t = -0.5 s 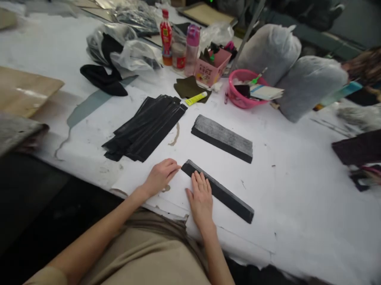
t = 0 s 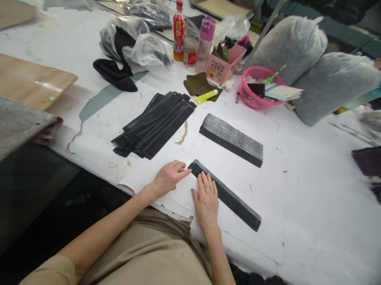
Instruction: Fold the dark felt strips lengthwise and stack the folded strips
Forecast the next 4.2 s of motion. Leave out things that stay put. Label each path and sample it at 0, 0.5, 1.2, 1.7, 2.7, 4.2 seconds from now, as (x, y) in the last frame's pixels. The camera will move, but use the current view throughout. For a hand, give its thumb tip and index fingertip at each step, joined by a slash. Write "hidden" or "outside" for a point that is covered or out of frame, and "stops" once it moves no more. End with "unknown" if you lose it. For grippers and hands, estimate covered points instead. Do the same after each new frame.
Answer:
dark felt strip: (225, 194) (224, 194) (225, 193) (226, 193) (223, 196) (225, 202)
left hand: (177, 174)/(190, 170) (181, 173)/(191, 170) (183, 170)/(189, 169) (185, 172)/(192, 168) (198, 169)/(202, 168) (199, 164)/(203, 163)
right hand: (195, 189)/(199, 175) (199, 189)/(203, 176) (203, 183)/(204, 177) (203, 181)/(204, 178) (241, 226)/(241, 225) (209, 170)/(208, 168)

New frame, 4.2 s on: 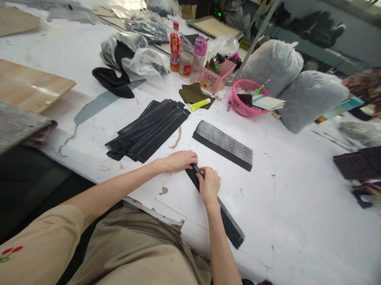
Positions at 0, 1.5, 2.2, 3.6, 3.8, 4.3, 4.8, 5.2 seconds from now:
dark felt strip: (215, 204) (213, 203) (212, 198) (212, 195) (212, 197) (211, 195) (210, 188) (208, 188)
right hand: (201, 173)/(200, 171) (199, 174)/(196, 168) (198, 168)/(196, 163) (200, 168)/(199, 166) (199, 169)/(199, 167) (202, 172)/(201, 171) (201, 166)/(200, 166) (203, 169)/(202, 169)

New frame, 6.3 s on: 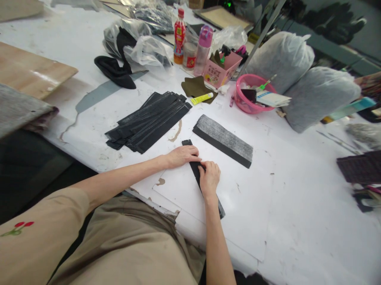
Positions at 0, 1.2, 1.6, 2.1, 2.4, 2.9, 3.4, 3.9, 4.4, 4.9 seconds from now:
dark felt strip: (202, 177) (200, 173) (200, 173) (198, 170) (199, 170) (198, 171) (197, 165) stops
left hand: (197, 161)/(200, 161) (197, 163)/(202, 164) (198, 167)/(202, 167) (200, 166)/(202, 166) (199, 167)/(203, 169) (200, 171)/(205, 172) (200, 168)/(204, 169) (201, 173)/(203, 173) stops
right hand: (202, 166)/(201, 166) (204, 168)/(202, 168) (205, 172)/(203, 172) (204, 170)/(203, 170) (206, 173)/(204, 173) (207, 177)/(205, 177) (206, 171)/(204, 172) (207, 176)/(205, 176) stops

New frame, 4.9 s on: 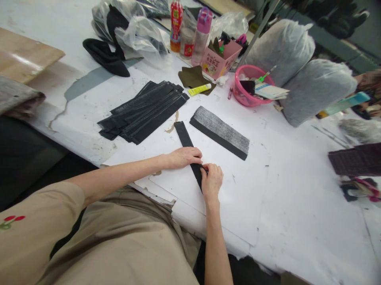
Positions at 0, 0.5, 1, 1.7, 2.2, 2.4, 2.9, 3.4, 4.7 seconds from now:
left hand: (198, 163)/(200, 165) (199, 167)/(201, 168) (200, 165)/(203, 166) (201, 171)/(205, 172) (203, 175)/(204, 176) (203, 176)/(205, 177) (204, 181)/(206, 181) (205, 184)/(207, 183) (204, 187)/(209, 185)
right hand: (205, 168)/(203, 169) (205, 171)/(204, 172) (206, 168)/(204, 169) (207, 175)/(206, 175) (208, 178)/(207, 179) (208, 179)/(207, 180) (209, 183)/(208, 184) (210, 185)/(209, 187) (209, 189)/(210, 189)

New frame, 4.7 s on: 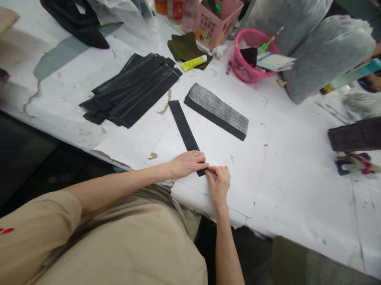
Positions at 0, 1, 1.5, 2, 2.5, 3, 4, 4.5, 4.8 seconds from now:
left hand: (202, 168)/(207, 166) (203, 168)/(206, 169) (203, 168)/(206, 169) (203, 169)/(207, 169) (203, 169)/(208, 170) (199, 166)/(206, 161) (181, 113)/(182, 100) (180, 114)/(187, 106) (180, 115)/(184, 113)
right hand: (207, 170)/(208, 170) (208, 171)/(207, 172) (208, 172)/(208, 172) (208, 174)/(207, 172) (213, 178)/(212, 174) (203, 173)/(207, 164) (204, 174)/(208, 165) (186, 145)/(196, 134) (182, 141)/(191, 130)

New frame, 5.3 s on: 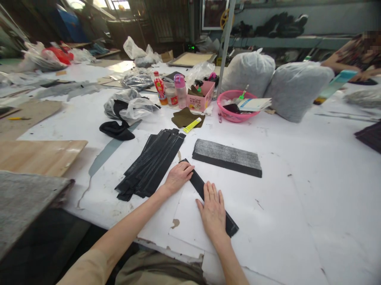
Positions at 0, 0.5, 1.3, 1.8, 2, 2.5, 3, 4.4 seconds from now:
dark felt strip: (207, 196) (208, 197) (208, 195) (215, 206) (221, 216) (218, 218) (221, 222) (227, 226)
left hand: (191, 172)/(193, 170) (191, 172)/(192, 170) (190, 176)/(188, 161) (192, 184)/(190, 168) (189, 188)/(189, 175) (187, 195)/(186, 191) (190, 202)/(188, 200) (194, 205)/(192, 207)
right hand: (199, 198)/(205, 184) (199, 198)/(205, 184) (207, 209)/(213, 194) (211, 200)/(212, 193) (194, 190)/(196, 183) (191, 195)/(191, 193) (193, 197)/(191, 197) (199, 199)/(199, 204)

